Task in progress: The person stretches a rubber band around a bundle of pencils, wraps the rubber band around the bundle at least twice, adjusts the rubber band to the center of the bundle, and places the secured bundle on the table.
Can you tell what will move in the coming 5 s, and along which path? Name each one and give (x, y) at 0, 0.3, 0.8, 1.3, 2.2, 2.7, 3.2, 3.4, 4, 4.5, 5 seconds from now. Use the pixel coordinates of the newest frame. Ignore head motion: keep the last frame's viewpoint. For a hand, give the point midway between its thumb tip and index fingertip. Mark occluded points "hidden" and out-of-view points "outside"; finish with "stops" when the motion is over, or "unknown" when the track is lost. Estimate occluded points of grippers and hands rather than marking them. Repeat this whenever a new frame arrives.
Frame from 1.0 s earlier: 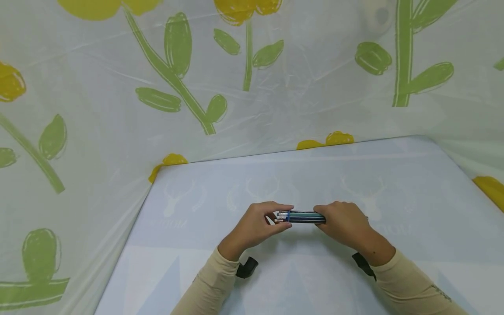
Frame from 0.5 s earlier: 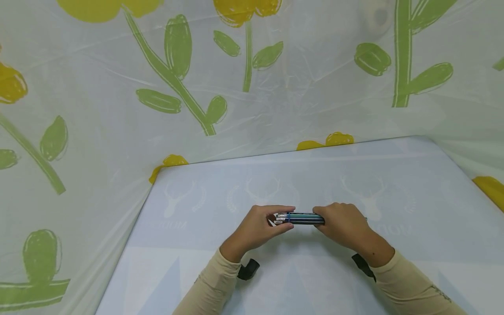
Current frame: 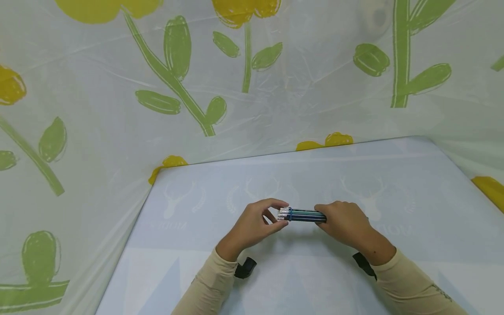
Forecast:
bundle of dark pencils: (310, 215) (310, 216) (308, 218) (307, 220) (305, 222) (305, 225) (307, 220) (308, 219) (306, 223) stops
blue rubber band: (290, 214) (289, 215) (289, 217) (290, 219) (292, 222) (291, 224) (295, 220) (296, 218) (296, 222) stops
left hand: (287, 216) (289, 218) (291, 220) (293, 222) (297, 225) (299, 227) (296, 223) (293, 221) (297, 225) stops

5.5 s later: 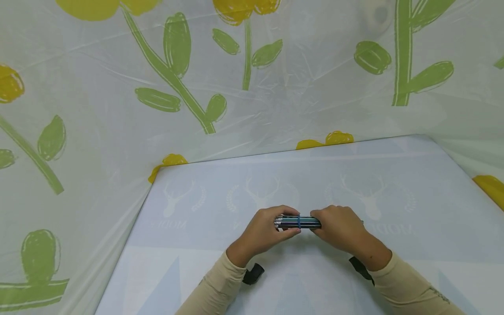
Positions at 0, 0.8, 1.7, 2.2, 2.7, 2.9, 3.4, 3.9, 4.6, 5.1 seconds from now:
left hand: (299, 226) (301, 227) (304, 229) (301, 225) (294, 218) (293, 217) (287, 212) (290, 219) (293, 223) (296, 226)

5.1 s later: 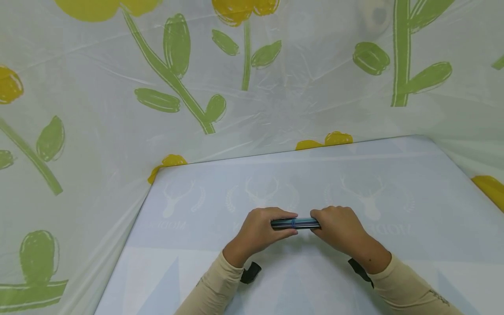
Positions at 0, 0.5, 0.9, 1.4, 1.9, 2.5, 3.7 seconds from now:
left hand: (296, 226) (296, 227) (293, 226) (296, 227) (296, 228) (296, 227) (273, 223)

